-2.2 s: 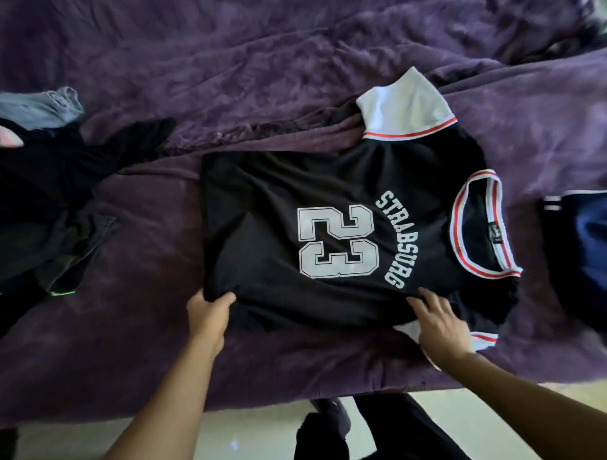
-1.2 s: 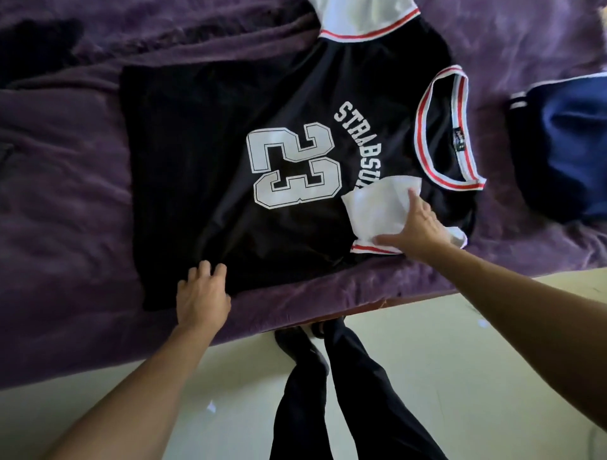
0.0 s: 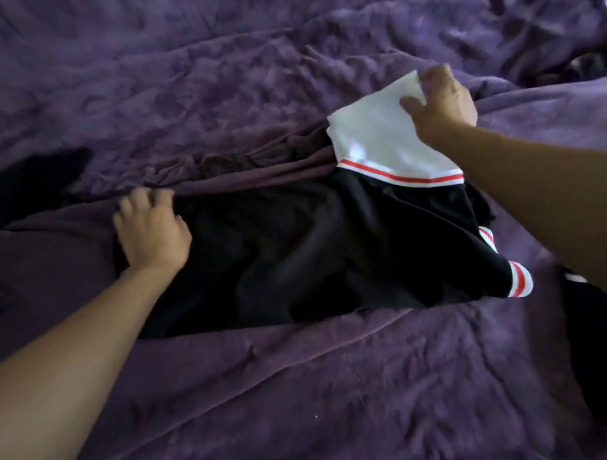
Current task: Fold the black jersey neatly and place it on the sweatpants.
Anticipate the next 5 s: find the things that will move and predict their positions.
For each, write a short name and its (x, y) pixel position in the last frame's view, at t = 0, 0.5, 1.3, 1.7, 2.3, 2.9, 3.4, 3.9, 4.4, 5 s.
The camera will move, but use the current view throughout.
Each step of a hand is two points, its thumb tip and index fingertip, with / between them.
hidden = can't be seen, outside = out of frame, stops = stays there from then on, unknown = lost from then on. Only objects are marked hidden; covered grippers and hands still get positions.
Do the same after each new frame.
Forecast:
black jersey with white sleeves: (318, 247) (325, 233) (308, 251) (224, 262) (232, 257) (102, 292) (127, 283) (132, 303) (408, 438) outside
left hand: (176, 218)/(166, 198) (256, 231)/(252, 214) (346, 263)/(352, 243) (211, 289)/(219, 280) (242, 283)/(249, 244) (81, 317)/(91, 303) (132, 238)/(106, 196) (153, 275)/(142, 253) (358, 390)/(353, 353) outside
right hand: (404, 97)/(425, 84) (405, 125)/(409, 121) (441, 228)/(462, 223) (280, 222)/(293, 209) (318, 236)/(341, 225) (111, 255)/(139, 251) (188, 237)/(193, 194) (193, 270)/(207, 244) (438, 376)/(455, 346) outside

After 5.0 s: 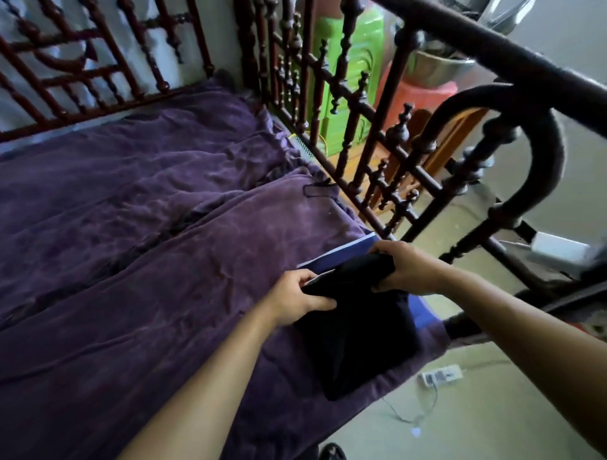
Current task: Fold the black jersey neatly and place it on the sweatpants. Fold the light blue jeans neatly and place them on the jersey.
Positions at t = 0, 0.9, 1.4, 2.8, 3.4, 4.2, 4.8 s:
black jersey with white sleeves: (358, 322) (361, 304) (367, 290) stops
left hand: (334, 309)/(325, 292) (343, 282)/(342, 259) (285, 357)/(280, 353) unknown
right hand: (374, 291)/(368, 260) (367, 293)/(371, 271) (353, 313)/(352, 306) outside outside outside unknown

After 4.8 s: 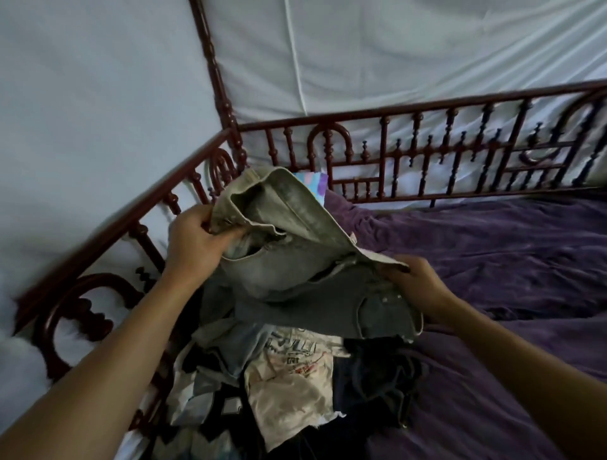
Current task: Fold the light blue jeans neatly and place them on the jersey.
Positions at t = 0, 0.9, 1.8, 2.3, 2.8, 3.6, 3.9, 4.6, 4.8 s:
light blue jeans: (294, 280) (414, 250) outside outside outside outside outside outside outside
left hand: (249, 225)/(233, 225) (347, 36)/(322, 55) outside outside outside (552, 401)/(549, 366) (553, 422)/(545, 418) (451, 350)/(437, 330) (466, 335)/(464, 341)
right hand: (378, 269)/(389, 281) outside outside outside outside outside outside (575, 429)/(557, 399) (597, 414)/(596, 418)

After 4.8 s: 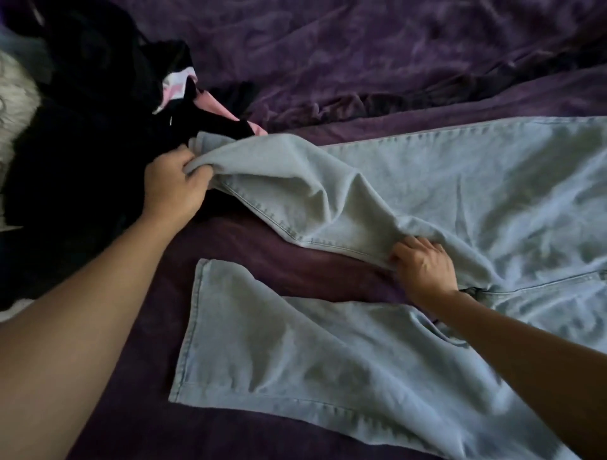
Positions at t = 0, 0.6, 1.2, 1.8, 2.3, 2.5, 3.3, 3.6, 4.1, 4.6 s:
light blue jeans: (460, 251) (439, 248) (442, 278) (430, 294) (389, 283) (389, 283) (422, 312) (437, 269) (422, 221) (405, 223)
left hand: (206, 169)/(203, 181) (195, 234)/(167, 232) (156, 273)/(143, 270) (121, 353)/(118, 347) outside outside (502, 455)/outside (525, 353)/(497, 346) (466, 131)/(452, 137) (432, 155)/(424, 140)
right hand: (397, 261)/(396, 263) (340, 278)/(335, 235) (331, 329)/(337, 308) (297, 298)/(301, 269) outside/(576, 431) outside outside outside outside outside

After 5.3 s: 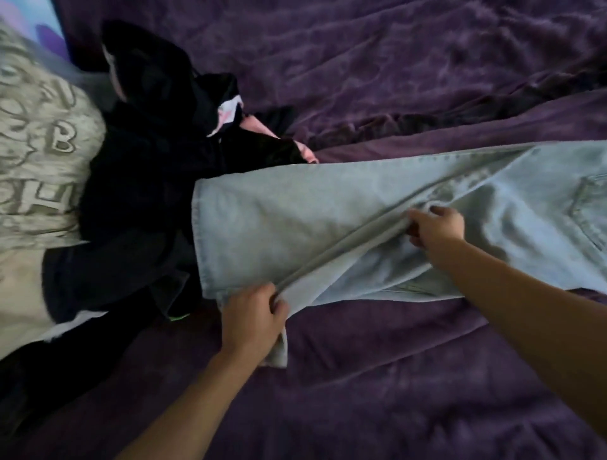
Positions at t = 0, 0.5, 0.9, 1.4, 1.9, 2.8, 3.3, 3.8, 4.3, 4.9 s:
light blue jeans: (427, 228) (414, 226) (414, 225) (518, 216) (527, 218) (468, 224) (465, 225) (474, 223) (419, 218) (381, 236)
left hand: (279, 302)/(270, 310) (195, 199)/(188, 211) (213, 228)/(212, 229) (487, 209)/(460, 192) (515, 283)/(485, 247) (467, 287)/(465, 285) (481, 272)/(480, 241) (497, 268)/(493, 241) (321, 281)/(326, 271) (365, 277)/(343, 238)
right hand: (404, 209)/(424, 207) (332, 199)/(335, 185) (317, 238)/(332, 206) (536, 216)/(529, 219) outside (479, 254)/(470, 249) (572, 208)/(578, 208) (593, 215)/(599, 215) (379, 238)/(393, 217) (385, 249)/(399, 215)

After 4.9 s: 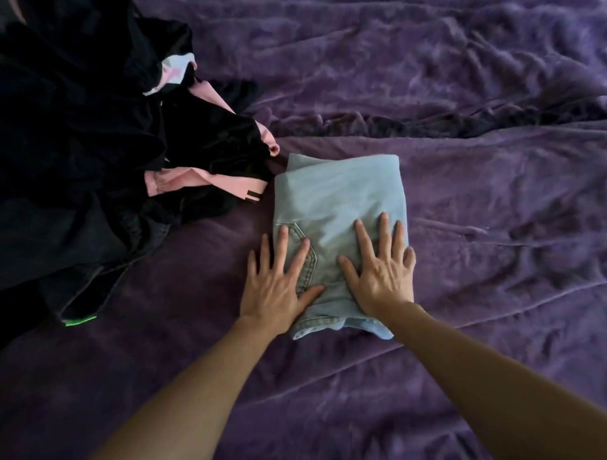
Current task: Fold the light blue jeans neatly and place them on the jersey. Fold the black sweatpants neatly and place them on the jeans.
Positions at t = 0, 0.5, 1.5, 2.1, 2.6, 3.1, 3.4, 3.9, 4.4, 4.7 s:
light blue jeans: (341, 242) (343, 250) (408, 322) outside outside outside outside outside outside hidden
left hand: (319, 284)/(299, 239) (332, 204)/(320, 170) (417, 304)/(406, 279) outside outside outside outside outside unknown
right hand: (343, 256)/(361, 221) (347, 290)/(362, 252) (501, 315)/(509, 275) outside outside outside outside outside outside unknown

